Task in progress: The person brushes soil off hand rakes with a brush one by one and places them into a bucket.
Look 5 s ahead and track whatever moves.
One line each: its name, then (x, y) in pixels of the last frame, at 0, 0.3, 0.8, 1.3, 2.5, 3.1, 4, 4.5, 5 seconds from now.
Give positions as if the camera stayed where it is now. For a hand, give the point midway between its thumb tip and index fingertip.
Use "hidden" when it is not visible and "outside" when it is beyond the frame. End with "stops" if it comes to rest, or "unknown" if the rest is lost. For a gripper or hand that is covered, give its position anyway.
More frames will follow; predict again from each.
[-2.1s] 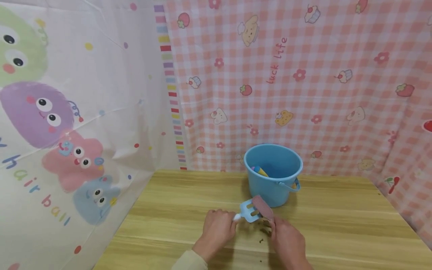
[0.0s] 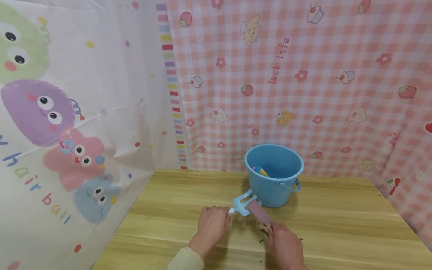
light blue hand rake: (238, 206) (238, 204) (236, 204) (237, 206) (223, 171) (239, 155) (258, 154) (265, 156) (268, 161)
pink brush: (261, 214) (263, 213) (264, 209) (266, 214) (288, 221) (292, 222) (293, 223) stops
left hand: (227, 213) (227, 212) (225, 212) (226, 213) (213, 180) (226, 163) (244, 158) (254, 158) (258, 159)
right hand: (266, 221) (268, 220) (268, 218) (270, 220) (289, 228) (293, 229) stops

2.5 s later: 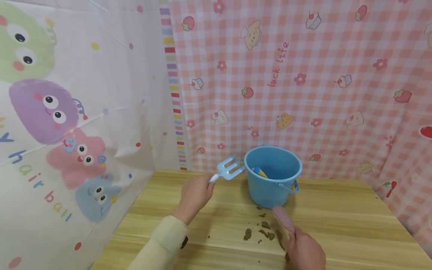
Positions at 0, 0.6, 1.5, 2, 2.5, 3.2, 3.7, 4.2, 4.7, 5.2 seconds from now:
light blue hand rake: (223, 172) (238, 156) (257, 155) (264, 157) (267, 162) (270, 170) (271, 173) hidden hidden hidden
pink brush: (286, 222) (291, 223) (292, 224) (290, 224) (292, 226) (294, 228) (295, 228) (294, 229) (296, 224) (295, 222)
left hand: (213, 180) (226, 163) (244, 159) (253, 159) (257, 160) (260, 161) (262, 163) (264, 162) (260, 163) (252, 157)
right hand: (287, 228) (291, 229) (293, 231) (292, 231) (294, 231) stops

